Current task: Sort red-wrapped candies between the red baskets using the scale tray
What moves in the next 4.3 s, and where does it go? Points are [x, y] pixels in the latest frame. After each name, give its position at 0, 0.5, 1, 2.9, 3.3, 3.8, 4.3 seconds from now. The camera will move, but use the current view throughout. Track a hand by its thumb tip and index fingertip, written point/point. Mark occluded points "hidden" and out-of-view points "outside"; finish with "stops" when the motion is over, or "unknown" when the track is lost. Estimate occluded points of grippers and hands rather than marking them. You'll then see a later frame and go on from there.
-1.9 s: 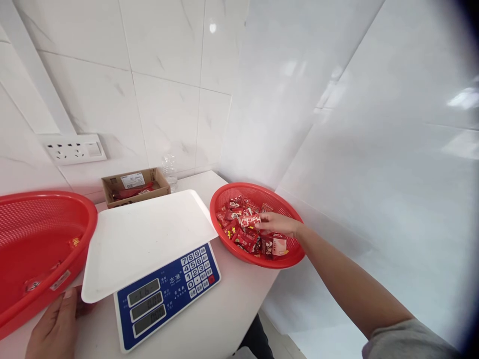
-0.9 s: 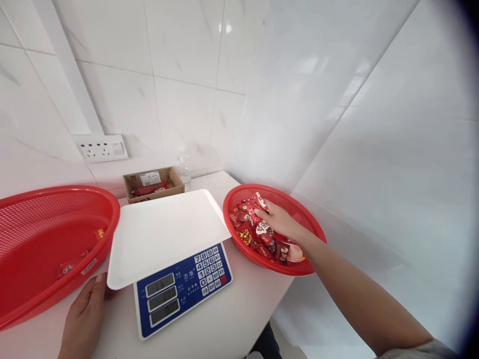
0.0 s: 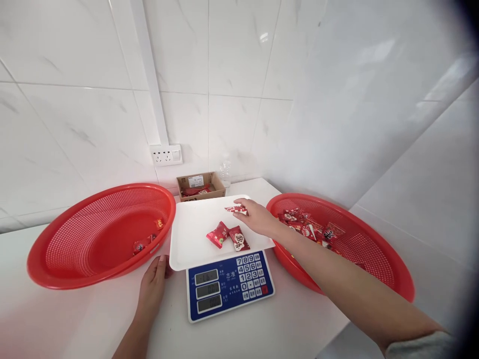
pinkish-red candy packet: [217, 235] [217, 235] [211, 236] [218, 224] stops
small orange-red candy packet: hidden hidden hidden hidden [314, 224] [239, 238] [229, 235]
left hand: [168, 253]/[173, 264] [168, 253]/[173, 265] [169, 253]/[172, 267] [164, 258]/[164, 258] [169, 257]/[169, 255] stops
right hand: [233, 213]/[232, 204] [224, 238]/[221, 218] [207, 242]/[202, 225] [319, 241]/[318, 236] [313, 225]/[305, 219] [253, 235]/[239, 219] [226, 227]/[224, 215]

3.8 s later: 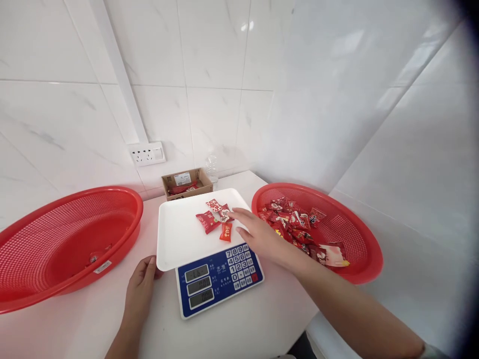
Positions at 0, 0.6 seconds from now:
small orange-red candy packet: [226, 232] [217, 230]
right hand: [239, 228]/[225, 214] [213, 222]/[211, 211]

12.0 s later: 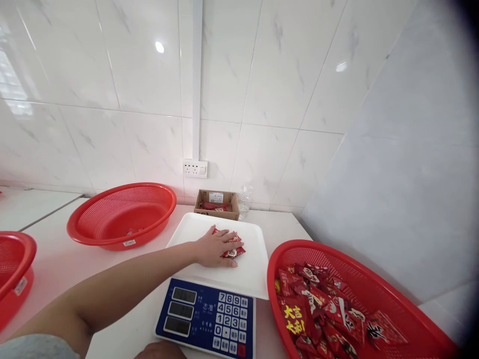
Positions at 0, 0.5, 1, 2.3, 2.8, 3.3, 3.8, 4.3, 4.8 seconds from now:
dark red candy packet with white emblem: [231, 252] [233, 253] [227, 257] [226, 254] [225, 257] [224, 258] [225, 260] [225, 261] [211, 255]
left hand: [241, 265]/[243, 244] [245, 263]/[241, 239] [236, 253]/[237, 240] [232, 258]/[233, 236] [232, 259]/[232, 237] [231, 254]/[232, 240] [230, 261]/[231, 235] [230, 269]/[226, 257] [220, 242]/[218, 244]

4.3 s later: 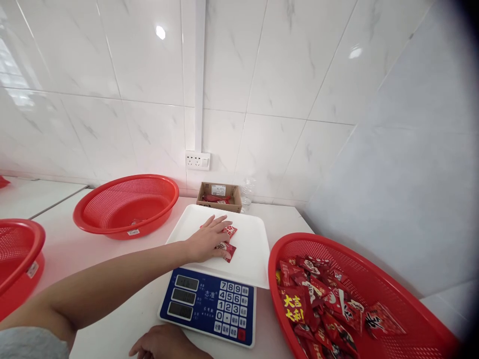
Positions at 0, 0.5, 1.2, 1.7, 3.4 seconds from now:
dark red candy packet with white emblem: [227, 251] [212, 245] [221, 245] [223, 257] [218, 244]
left hand: [231, 259]/[228, 247] [222, 232]/[220, 235] [227, 251]/[218, 250] [228, 253]/[226, 245] [167, 216]/[163, 207]

